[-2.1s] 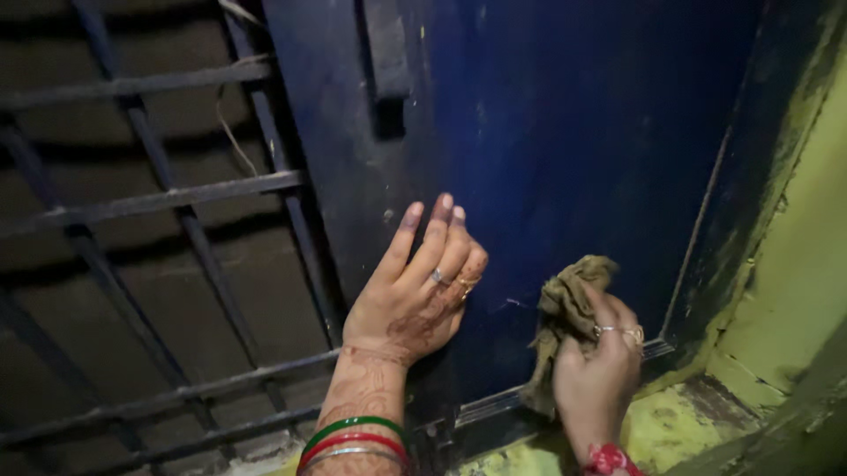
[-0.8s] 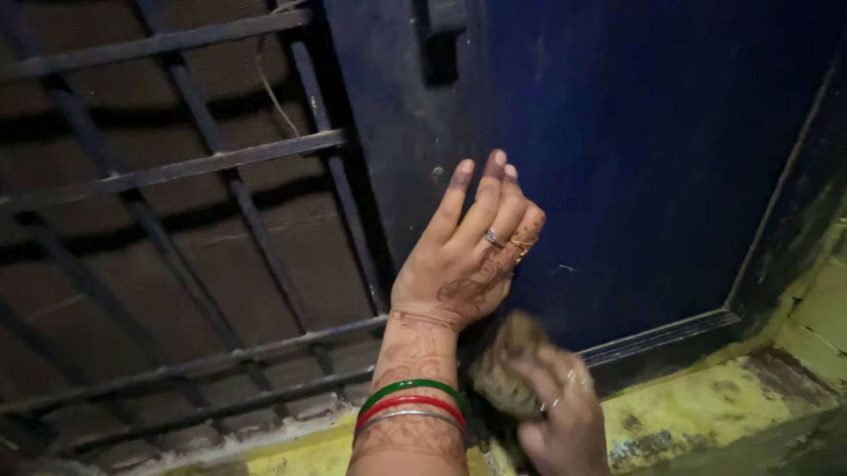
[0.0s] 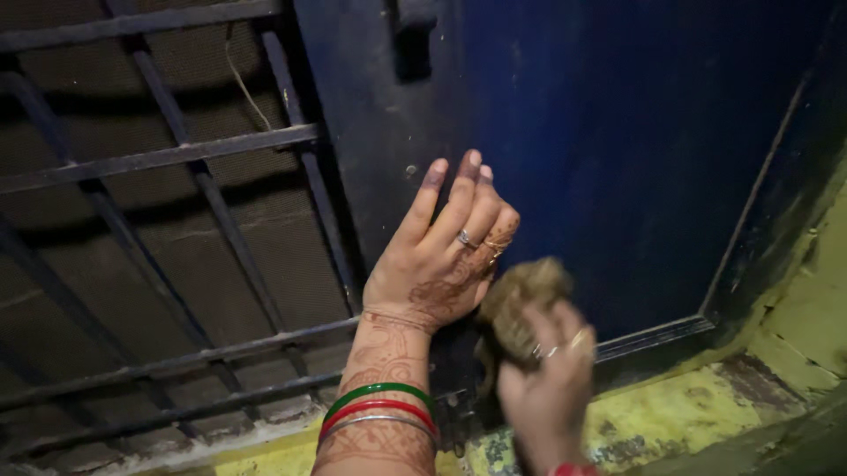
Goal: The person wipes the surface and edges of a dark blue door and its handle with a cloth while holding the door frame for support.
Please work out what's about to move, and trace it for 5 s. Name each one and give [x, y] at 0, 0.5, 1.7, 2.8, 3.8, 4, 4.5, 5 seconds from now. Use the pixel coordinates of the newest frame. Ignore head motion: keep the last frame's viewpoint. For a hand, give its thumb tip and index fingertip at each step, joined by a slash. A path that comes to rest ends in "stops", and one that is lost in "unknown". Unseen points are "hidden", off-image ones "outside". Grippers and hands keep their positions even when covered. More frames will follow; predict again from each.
olive-brown cloth: [521, 309] [519, 306] [561, 188] [673, 195] outside outside outside outside
left hand: [492, 232]/[491, 199] [492, 226]/[491, 199] [489, 237]/[493, 199] [487, 238]/[501, 192] outside outside outside unknown
right hand: [524, 360]/[526, 293] [513, 360]/[521, 298] [583, 235]/[587, 164] [664, 119]/[703, 46] outside outside outside outside

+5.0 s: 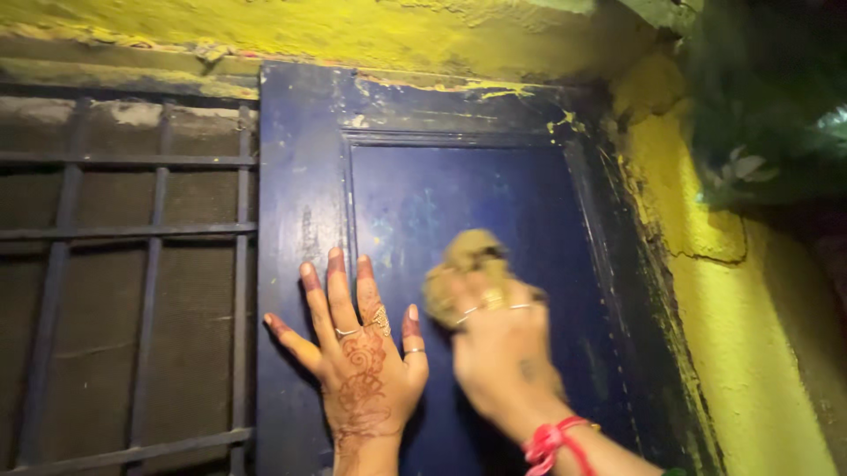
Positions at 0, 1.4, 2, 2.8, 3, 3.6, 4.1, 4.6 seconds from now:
olive-brown cloth: [466, 275] [361, 248] [378, 230] [367, 179] [371, 196] [371, 250] [402, 394] outside
left hand: [408, 309]/[359, 260] [320, 281]/[244, 266] [325, 285]/[249, 269] [314, 283]/[243, 274] [315, 287]/[246, 277] [304, 286]/[244, 273] [307, 327]/[238, 308] [290, 385]/[251, 388]
right hand: [465, 335]/[456, 276] [373, 262]/[368, 192] [405, 284]/[353, 224] [391, 225]/[342, 173] [394, 249]/[345, 188] [387, 295]/[349, 228] [410, 474]/[359, 395] outside

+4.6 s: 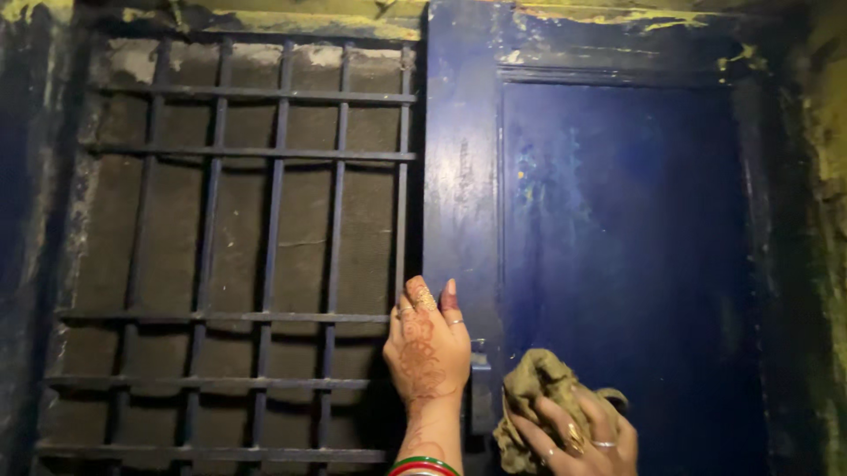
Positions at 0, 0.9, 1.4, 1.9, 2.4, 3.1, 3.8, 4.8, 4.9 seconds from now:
olive-brown cloth: [540, 402] [526, 318] [497, 341] [511, 346] [483, 349] [468, 352] [467, 378] [468, 374] [466, 370]
left hand: [451, 284]/[418, 283] [434, 288]/[414, 291] [428, 289]/[418, 292] [430, 289]/[417, 290] [432, 286]/[419, 292] [428, 286]/[422, 316] stops
right hand: [541, 437]/[516, 412] [551, 365]/[512, 312] [506, 405]/[460, 344] [555, 377]/[510, 327] [492, 385]/[471, 344] [465, 384]/[474, 362] [474, 393]/[486, 358] [469, 396]/[482, 348] [472, 407]/[487, 350]

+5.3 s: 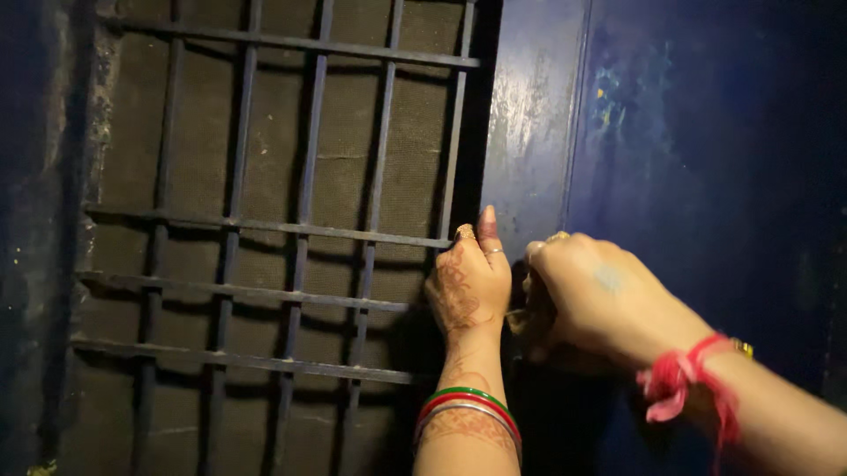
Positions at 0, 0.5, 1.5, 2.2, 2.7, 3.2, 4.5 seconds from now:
olive-brown cloth: [529, 317] [527, 321] [534, 294] [567, 305] [561, 312] [524, 315] [711, 462]
left hand: [489, 212]/[481, 241] [489, 214]/[476, 244] [488, 212]/[473, 235] [489, 214]/[480, 241] [486, 215]/[477, 240] [486, 216]/[473, 237] [567, 406]/[557, 312]
right hand: [530, 331]/[549, 285] [526, 312]/[532, 297] [537, 330]/[547, 282] [534, 325]/[551, 277] [528, 326]/[553, 279] [519, 335]/[542, 286] [696, 404]/[697, 369]

